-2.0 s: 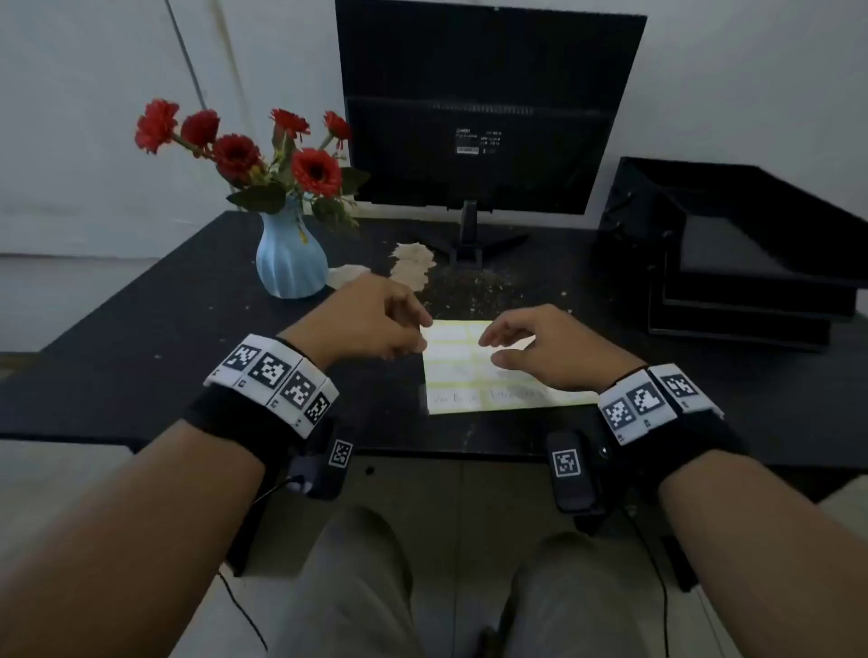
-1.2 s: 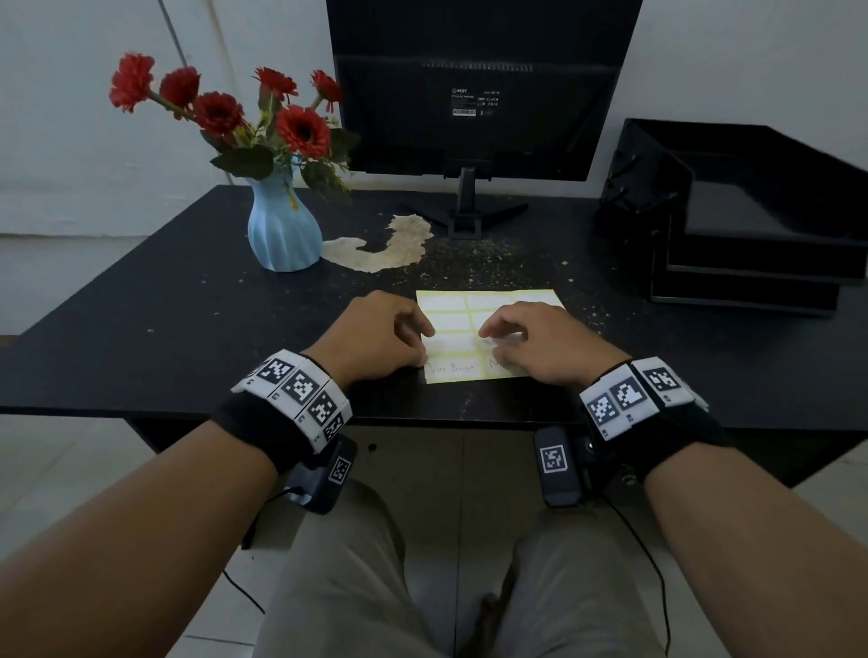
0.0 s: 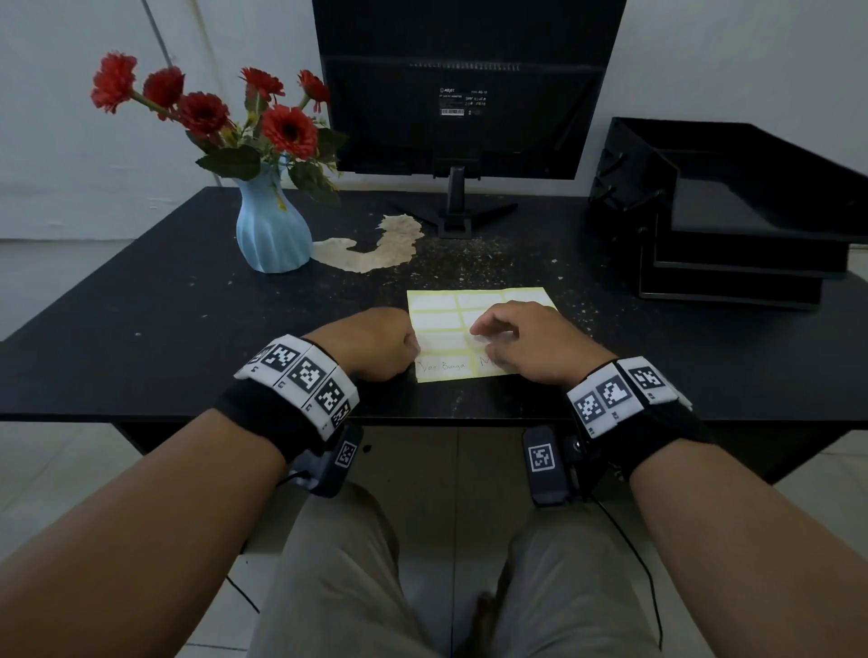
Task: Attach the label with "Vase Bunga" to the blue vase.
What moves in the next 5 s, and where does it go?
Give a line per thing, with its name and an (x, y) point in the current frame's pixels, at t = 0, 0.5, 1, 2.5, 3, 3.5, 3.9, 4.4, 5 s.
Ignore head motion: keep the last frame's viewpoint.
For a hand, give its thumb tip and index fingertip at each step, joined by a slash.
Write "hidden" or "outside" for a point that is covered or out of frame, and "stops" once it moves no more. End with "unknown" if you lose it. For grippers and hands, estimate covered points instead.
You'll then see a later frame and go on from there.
white "Vase Bunga" label: (443, 365) (445, 350) (390, 303) (281, 233) (284, 234) stops
left hand: (413, 343)/(405, 356) (422, 327)/(418, 337) (367, 297)/(359, 296) (260, 233)/(242, 221) (263, 236)/(245, 223) (262, 231)/(248, 212) stops
right hand: (495, 348)/(475, 333) (496, 335)/(467, 335) (413, 311)/(419, 297) (305, 230)/(311, 236) (306, 231)/(312, 235) (305, 233)/(311, 235) (311, 234)/(314, 237) stops

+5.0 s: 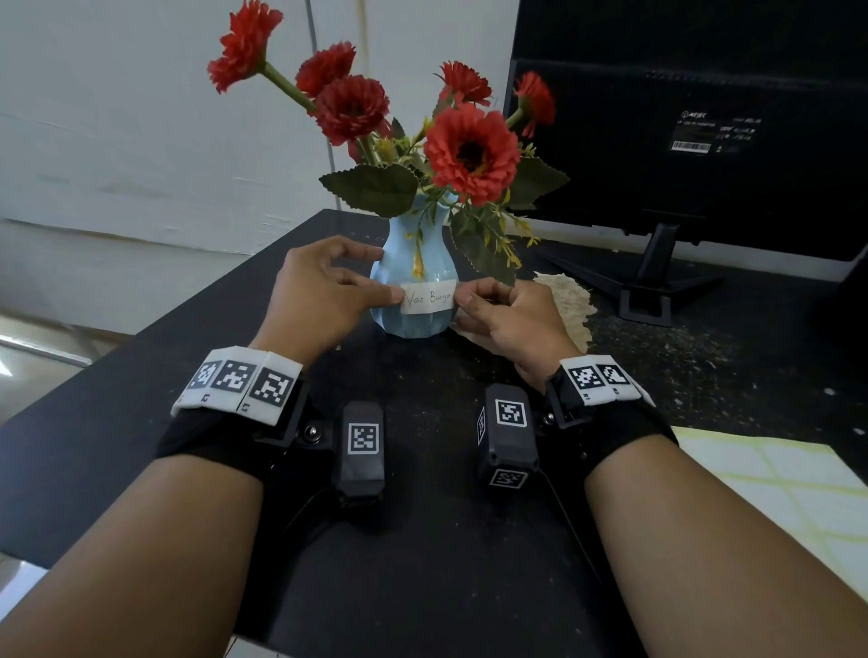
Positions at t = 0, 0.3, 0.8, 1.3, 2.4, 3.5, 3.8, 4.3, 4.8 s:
left hand: (404, 288)/(385, 260) (404, 292)/(387, 262) (404, 289)/(386, 260) (408, 292)/(387, 264) (396, 280)/(377, 270) (419, 270)/(374, 270) stops
right hand: (459, 295)/(458, 304) (455, 295)/(455, 305) (459, 296)/(459, 301) (458, 294)/(469, 293) (443, 292)/(435, 293) (422, 277)/(446, 300) (421, 276)/(447, 300) (428, 265)/(444, 293) (444, 274)/(458, 297)

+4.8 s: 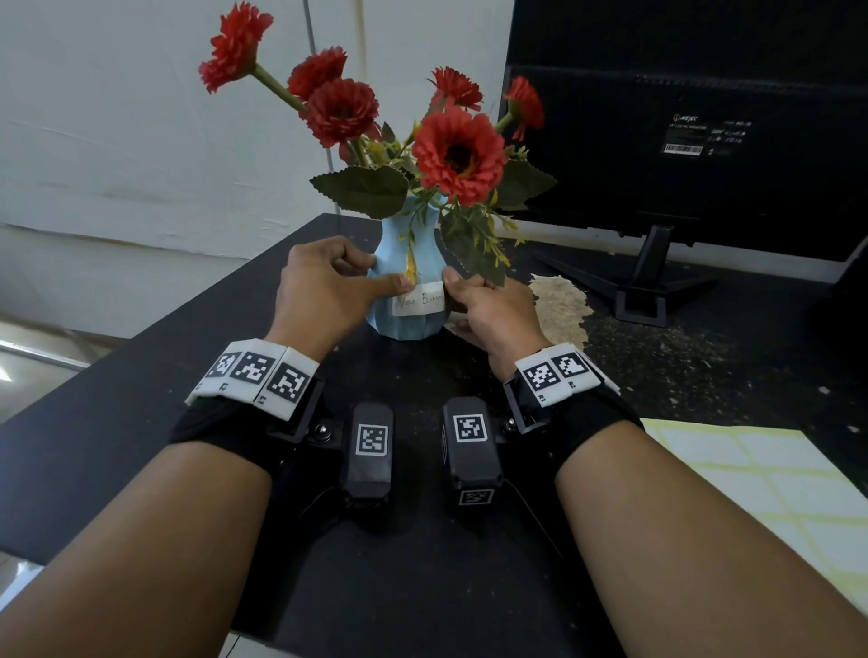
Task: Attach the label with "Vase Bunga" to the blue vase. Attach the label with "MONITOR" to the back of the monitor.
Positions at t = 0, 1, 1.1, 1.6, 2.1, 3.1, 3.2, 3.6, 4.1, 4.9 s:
left hand: (412, 274)/(375, 274) (392, 282)/(376, 275) (392, 280)/(375, 274) (389, 276)/(371, 270) (393, 291)/(373, 279) (394, 309)/(361, 283) (394, 309)/(361, 282) (382, 337)/(367, 277) (370, 327)/(358, 271) (509, 449)/(508, 406)
right hand: (440, 275)/(454, 299) (450, 282)/(451, 293) (447, 284)/(443, 290) (459, 304)/(445, 286) (463, 327)/(449, 304) (454, 328)/(435, 305) (454, 326)/(436, 303) (457, 340)/(426, 329) (492, 309)/(481, 313) (617, 377)/(598, 368)

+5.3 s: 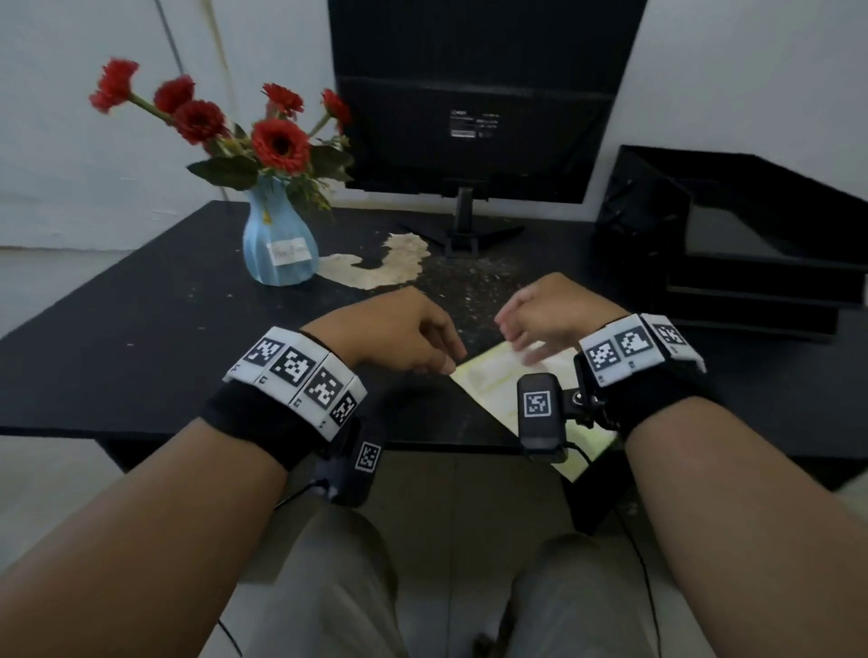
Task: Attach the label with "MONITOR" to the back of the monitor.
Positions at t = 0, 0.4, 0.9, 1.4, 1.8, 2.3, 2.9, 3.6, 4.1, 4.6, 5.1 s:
yellow-backed label sheet: (529, 393) (546, 370) (492, 346) (486, 341) (492, 312) (489, 295) (476, 322) (470, 352) stops
white "MONITOR" label: hidden hidden (516, 370) (510, 370) (517, 363) (523, 341) (525, 343) (504, 311) (496, 237) (490, 176) (480, 153)
left hand: (452, 365)/(462, 356) (519, 389)/(485, 350) (479, 351)/(427, 316) (467, 349)/(412, 305) (477, 334)/(474, 324) (483, 311)/(477, 303) (457, 313)/(439, 308) (509, 285)/(499, 280) (476, 231)/(467, 228) (469, 164)/(464, 165) (465, 147)/(460, 146)
right hand: (510, 330)/(504, 332) (580, 356)/(557, 335) (540, 378)/(526, 355) (520, 376)/(508, 354) (512, 372)/(501, 342) (509, 341)/(507, 312) (515, 324)/(518, 322) (509, 282)/(509, 282) (512, 251)/(513, 251) (512, 176)/(514, 175) (497, 148)/(498, 151)

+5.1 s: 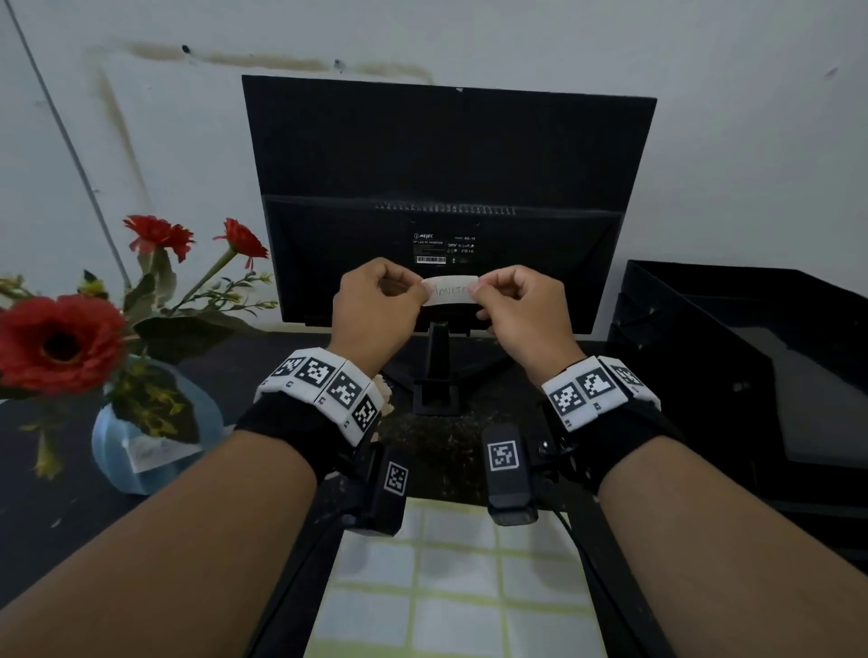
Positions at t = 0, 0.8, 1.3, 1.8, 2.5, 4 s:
left hand: (430, 281)/(422, 281) (421, 269)/(416, 272) (421, 266)/(405, 272) (417, 264)/(400, 271) (416, 264)/(399, 272) (439, 262)/(403, 205)
right hand: (473, 282)/(475, 286) (466, 269)/(465, 275) (464, 268)/(465, 275) (461, 267)/(461, 275) (460, 265)/(463, 275) (449, 262)/(495, 209)

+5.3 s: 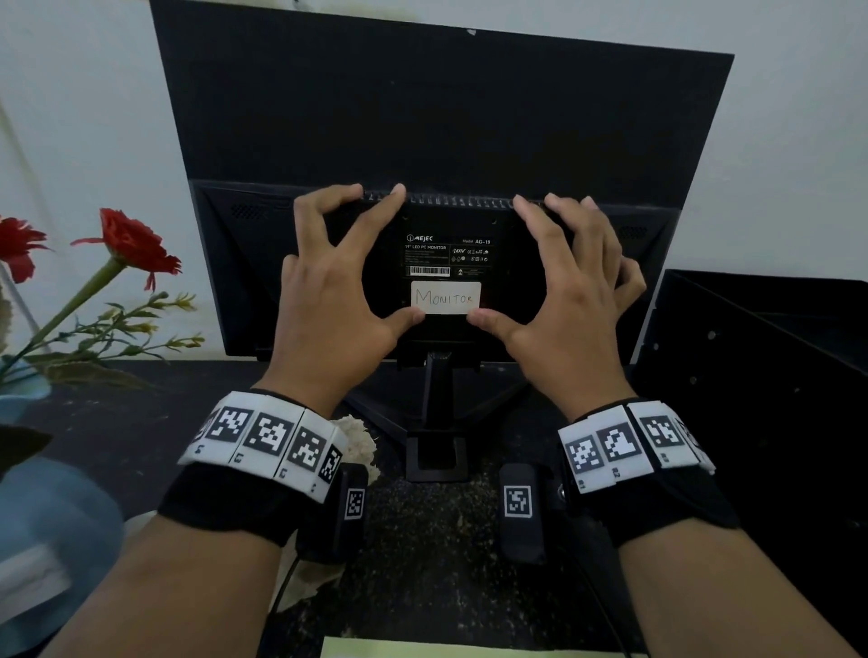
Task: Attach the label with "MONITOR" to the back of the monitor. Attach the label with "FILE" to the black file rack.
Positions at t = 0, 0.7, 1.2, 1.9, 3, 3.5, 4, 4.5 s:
yellow-backed label sheet: (454, 650) (454, 650) (454, 650) (454, 650) outside hidden hidden hidden
left hand: (424, 319)/(390, 195) (437, 324)/(398, 194) (420, 410)/(405, 248) outside outside outside outside outside
right hand: (471, 317)/(527, 206) (467, 314)/(527, 204) (527, 399)/(540, 250) outside outside outside outside outside

